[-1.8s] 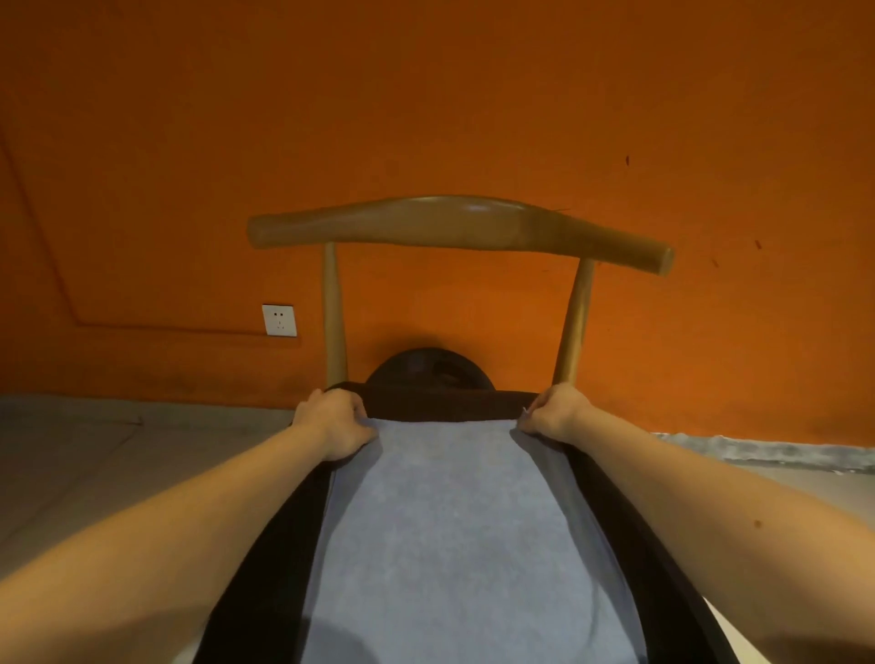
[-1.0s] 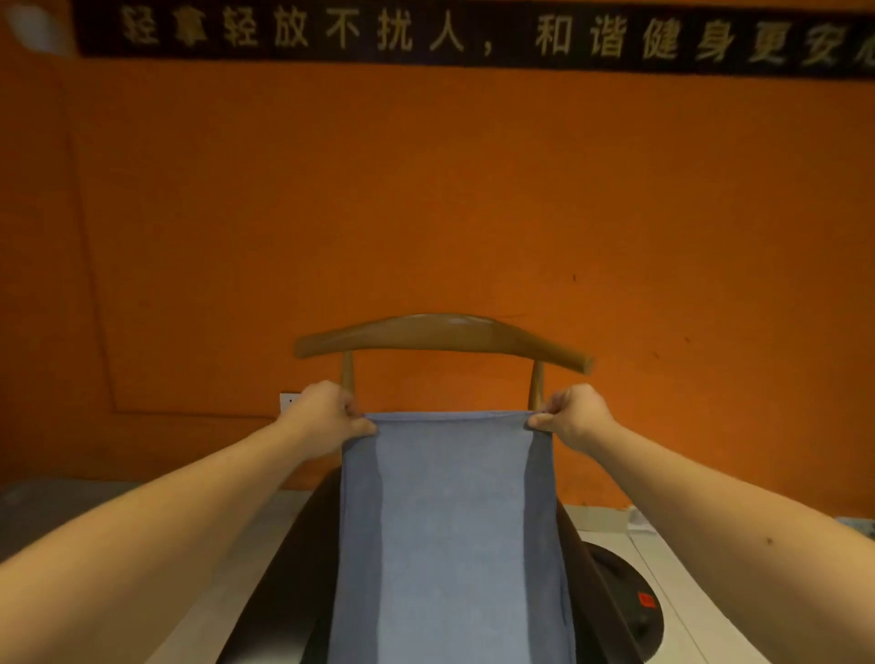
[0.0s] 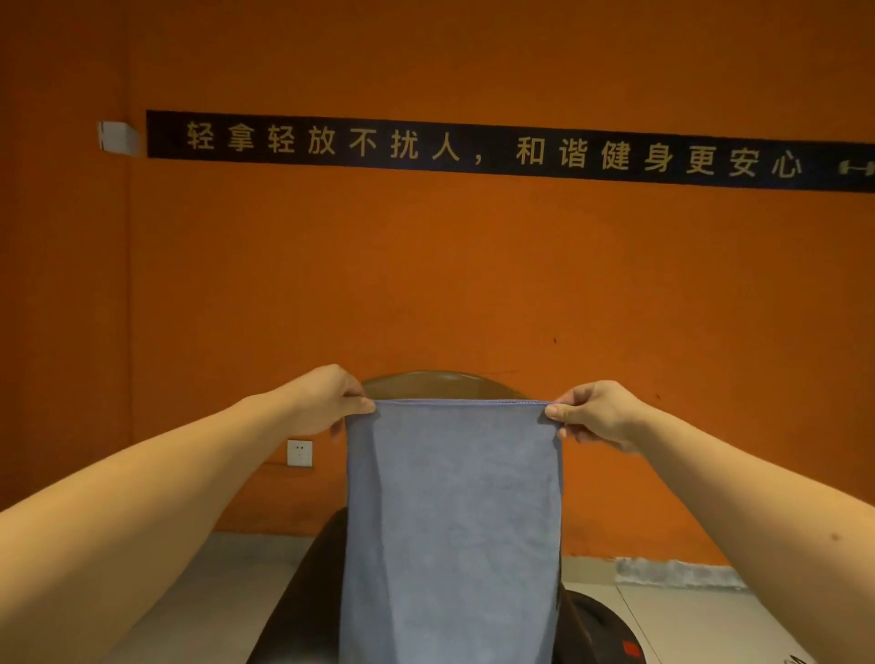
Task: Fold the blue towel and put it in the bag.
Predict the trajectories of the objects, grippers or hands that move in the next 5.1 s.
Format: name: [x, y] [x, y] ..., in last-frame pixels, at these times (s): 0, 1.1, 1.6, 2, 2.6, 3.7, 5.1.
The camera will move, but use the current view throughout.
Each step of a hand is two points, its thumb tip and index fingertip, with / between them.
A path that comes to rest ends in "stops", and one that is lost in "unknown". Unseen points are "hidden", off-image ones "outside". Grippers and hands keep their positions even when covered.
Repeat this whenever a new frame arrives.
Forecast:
blue towel: [454, 537] [437, 582] [435, 609] [462, 604] [462, 612] [456, 612] [451, 609]
left hand: [372, 402]/[361, 420] [362, 632]/[360, 637] [394, 550]/[391, 558] [461, 533]/[458, 524] [473, 545]/[467, 522] stops
right hand: [550, 411]/[554, 419] [534, 641]/[534, 641] [524, 545]/[522, 552] [497, 520]/[503, 526] [482, 516]/[489, 525] [490, 521]/[489, 516] [474, 538]/[482, 521]

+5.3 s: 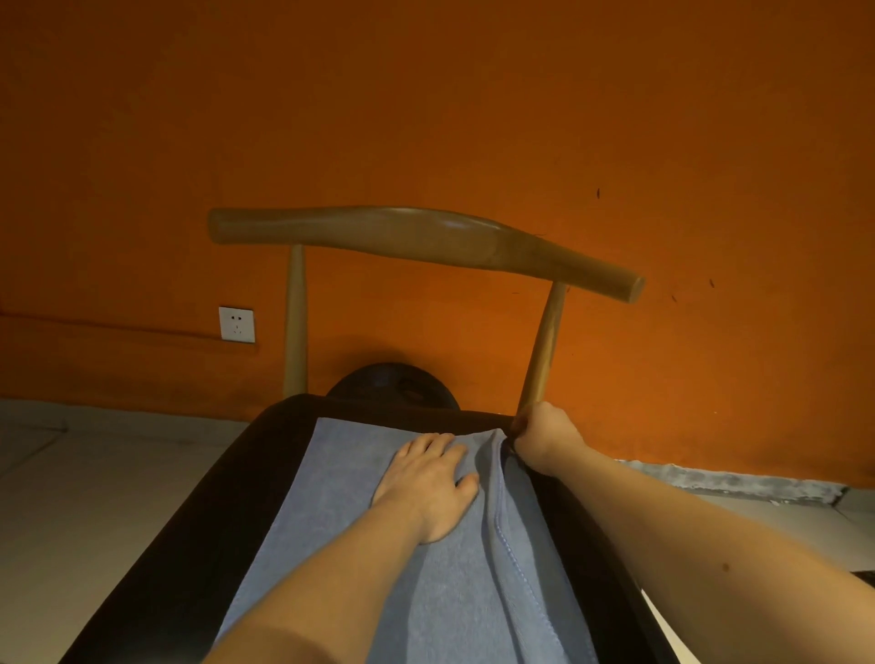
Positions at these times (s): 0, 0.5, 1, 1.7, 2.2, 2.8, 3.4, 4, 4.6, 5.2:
blue towel: [437, 559] [437, 555] [435, 559] [440, 559] [406, 595] [403, 619] [415, 626] [411, 629] [410, 630] outside
left hand: [474, 468]/[465, 436] [474, 468]/[466, 436] [474, 468]/[465, 437] [469, 465]/[461, 433] outside/[535, 621] outside/[543, 656] outside/[446, 637] outside outside outside
right hand: [522, 439]/[516, 432] [505, 428]/[499, 426] [521, 416]/[523, 420] [545, 470]/[536, 446] [583, 653]/outside outside outside outside outside outside

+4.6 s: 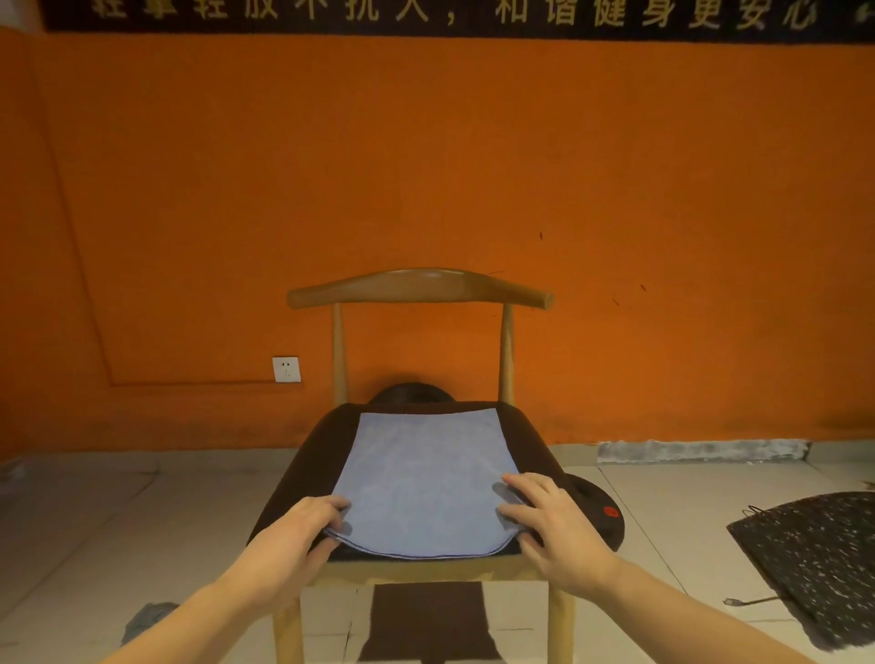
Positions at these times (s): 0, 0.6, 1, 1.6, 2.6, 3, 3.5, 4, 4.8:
blue towel: [427, 479] [420, 502] [421, 478] [422, 481] [424, 482] [428, 487] [454, 490] [456, 506] [437, 474]
left hand: [339, 541]/[347, 536] [331, 508]/[325, 525] [328, 427]/[327, 438] [342, 440]/[333, 428] [404, 463]/[388, 436] [399, 477]/[391, 450] [442, 580]/[471, 515] [450, 535]/[469, 530] [412, 449]/[408, 463]
right hand: [512, 528]/[491, 499] [519, 507]/[513, 522] [490, 429]/[501, 448] [479, 437]/[490, 447] [441, 441]/[453, 422] [465, 445]/[472, 442] [524, 488]/[537, 491] [560, 528]/[539, 522] [472, 432]/[471, 451]

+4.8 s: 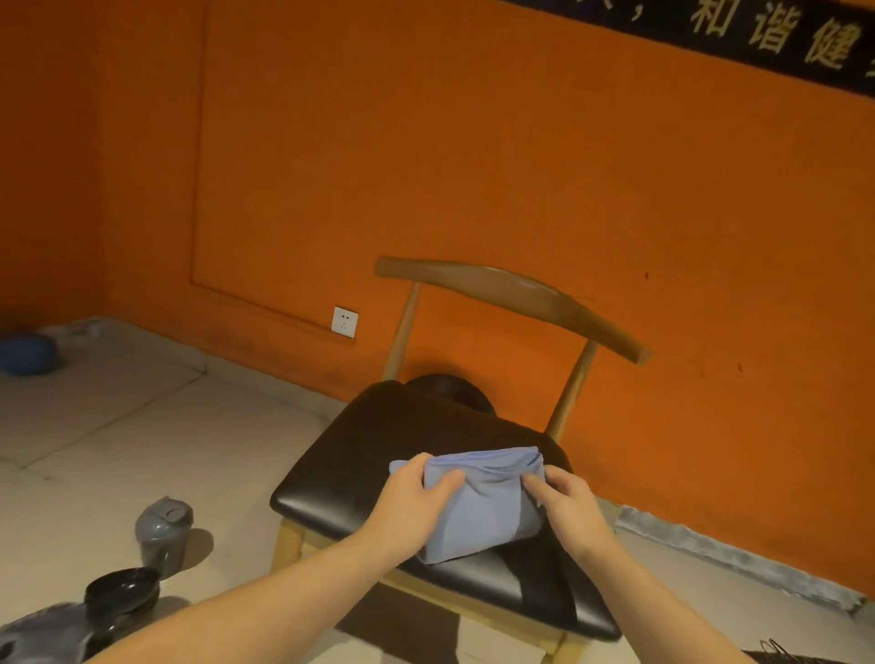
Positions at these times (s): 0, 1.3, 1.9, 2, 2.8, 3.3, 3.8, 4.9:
blue towel: [476, 504] [452, 497] [470, 525] [468, 532] [229, 634] outside outside outside
navy duffel bag: [38, 637] [38, 637] [38, 637] [38, 637] [38, 637] [38, 637] [38, 637] outside
left hand: [460, 470]/[450, 481] [451, 498]/[441, 466] [424, 504]/[414, 472] [424, 518]/[399, 481] [213, 564]/[208, 545] outside outside outside
right hand: [525, 473]/[517, 492] [483, 458]/[492, 472] [485, 524]/[500, 545] [478, 538]/[490, 555] [283, 604]/[315, 581] outside outside outside

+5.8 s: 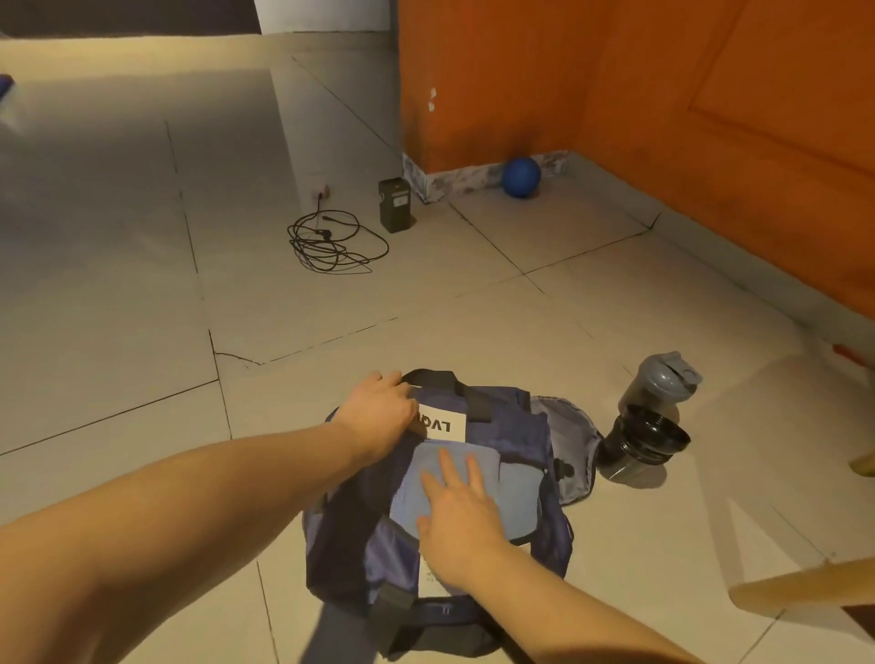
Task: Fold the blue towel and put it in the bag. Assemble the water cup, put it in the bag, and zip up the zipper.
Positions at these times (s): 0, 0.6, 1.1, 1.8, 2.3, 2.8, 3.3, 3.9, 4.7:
blue towel: [440, 482] [447, 500] [489, 497] [458, 452] [440, 425] [440, 425] [440, 425] hidden hidden
navy duffel bag: [431, 513] [462, 523] [494, 522] [490, 488] [512, 481] [491, 650] stops
dark translucent cup body: [630, 456] [630, 456] [630, 456] [630, 456] [630, 456] [627, 453] [616, 465] [657, 413] [602, 451]
black cup lid: [654, 431] [654, 431] [654, 431] [654, 431] [654, 431] [654, 431] [659, 434] [828, 337] [869, 524]
left hand: [402, 415]/[407, 404] [388, 476]/[402, 450] [473, 586]/[471, 484] [417, 450]/[419, 427] [395, 454]/[397, 420] [655, 403]/[620, 393] [620, 400]/[622, 410] [800, 443]/[755, 336] [782, 593]/[737, 432]
right hand: [423, 516]/[424, 462] [472, 486]/[475, 465] [543, 504]/[550, 521] [507, 454]/[511, 471] [564, 535]/[572, 533] [662, 471]/[710, 454] [648, 452]/[674, 428] outside/[817, 347] outside/[859, 446]

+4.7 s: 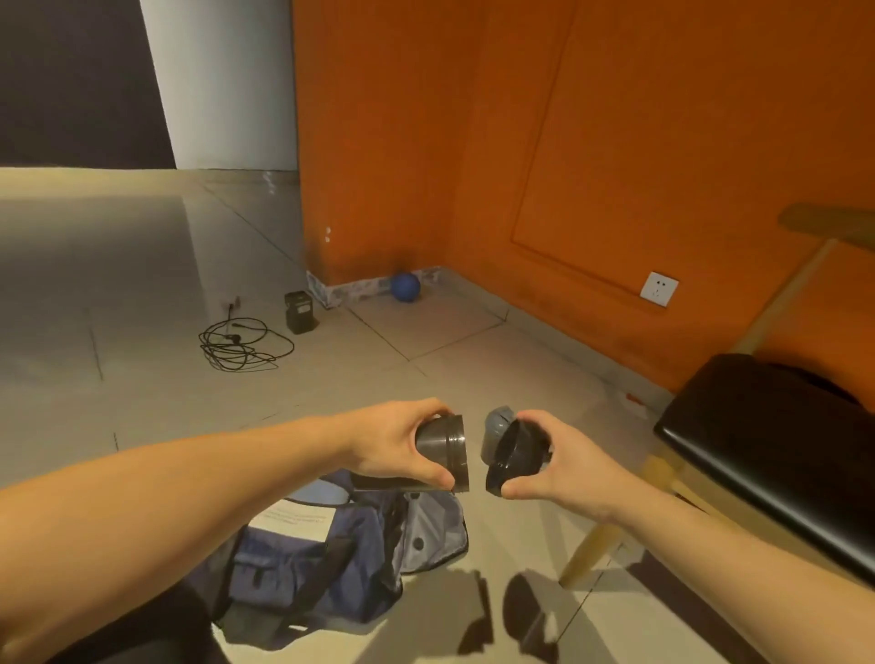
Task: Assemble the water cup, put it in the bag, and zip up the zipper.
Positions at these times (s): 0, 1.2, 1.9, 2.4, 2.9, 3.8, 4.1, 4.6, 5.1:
navy duffel bag: [321, 548] [321, 548] [321, 548] [321, 548] [321, 548] [321, 548] [321, 548] [321, 548] [327, 524]
dark translucent cup body: [417, 456] [444, 467] [440, 468] [439, 470] [436, 462] [432, 472] [432, 465] [437, 465] [445, 471]
black cup lid: [517, 457] [504, 464] [499, 468] [500, 468] [499, 460] [495, 473] [497, 458] [500, 463] [480, 459]
left hand: [454, 479]/[455, 420] [492, 498]/[493, 434] [485, 500]/[489, 435] [485, 501]/[485, 439] [483, 493]/[482, 434] [460, 508]/[478, 447] [468, 494]/[474, 446] [473, 487]/[475, 456] [401, 483]/[401, 472]
right hand: [496, 494]/[508, 420] [495, 422]/[489, 430] [487, 421]/[481, 442] [491, 419]/[486, 432] [479, 446]/[493, 407] [475, 485]/[482, 419] [474, 484]/[480, 408] [473, 471]/[481, 438] [450, 457]/[480, 443]

